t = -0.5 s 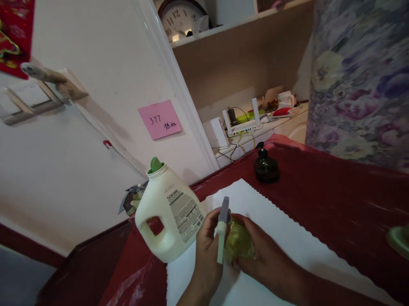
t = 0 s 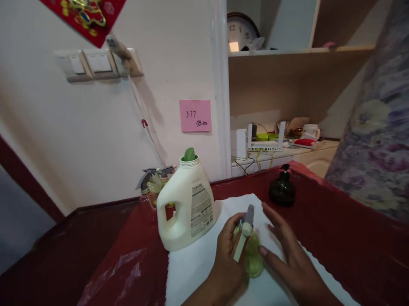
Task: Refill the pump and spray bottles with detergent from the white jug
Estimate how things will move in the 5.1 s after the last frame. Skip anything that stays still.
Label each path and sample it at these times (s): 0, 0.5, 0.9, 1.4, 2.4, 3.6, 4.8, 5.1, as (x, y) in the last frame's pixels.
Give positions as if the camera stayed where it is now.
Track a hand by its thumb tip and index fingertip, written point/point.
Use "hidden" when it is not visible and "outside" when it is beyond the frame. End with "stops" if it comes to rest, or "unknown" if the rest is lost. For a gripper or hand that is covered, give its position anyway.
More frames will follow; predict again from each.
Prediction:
yellow-green spray bottle body: (252, 254) (248, 258) (243, 251) (245, 249) (249, 255) (247, 255) stops
grey and green trigger spray head: (247, 224) (239, 226) (235, 220) (239, 214) (241, 211) (240, 214) stops
left hand: (254, 235)/(244, 216) (246, 229)/(246, 221) (260, 236)/(248, 222) (261, 234)/(250, 222) (254, 231)/(254, 221) (256, 226)/(248, 216) (240, 223)/(252, 224) (246, 229)/(246, 219)
right hand: (259, 243)/(263, 208) (244, 224)/(228, 218) (241, 224)/(228, 215) (242, 222)/(239, 212) (242, 218)/(240, 212) (241, 219)/(238, 213) (240, 217)/(231, 207) (242, 219)/(234, 209)

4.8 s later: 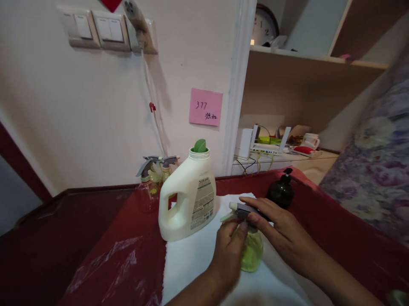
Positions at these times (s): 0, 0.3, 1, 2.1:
yellow-green spray bottle body: (251, 251) (251, 249) (250, 249) (299, 207)
grey and green trigger spray head: (243, 211) (247, 212) (248, 213) (318, 179)
left hand: (247, 219)/(257, 221) (253, 225)/(251, 216) (240, 220)/(246, 216) (233, 210)/(231, 210)
right hand: (249, 213)/(238, 202) (251, 215)/(243, 204) (255, 223)/(251, 188) (292, 201)/(300, 197)

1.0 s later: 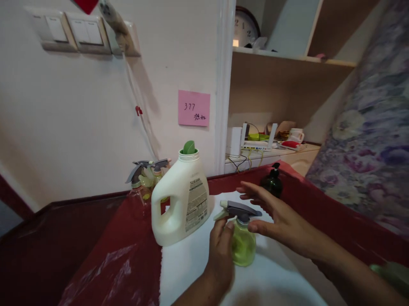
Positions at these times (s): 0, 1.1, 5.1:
yellow-green spray bottle body: (243, 245) (289, 199) (300, 201)
grey and green trigger spray head: (239, 210) (303, 172) (304, 176)
pink spray bottle body: (139, 202) (139, 202) (164, 271)
grey and green trigger spray head: (135, 173) (135, 173) (119, 206)
left hand: (232, 218)/(238, 214) (225, 208)/(224, 209) (180, 272)/(165, 228)
right hand: (245, 219)/(241, 186) (280, 195)/(288, 190) outside/(200, 246)

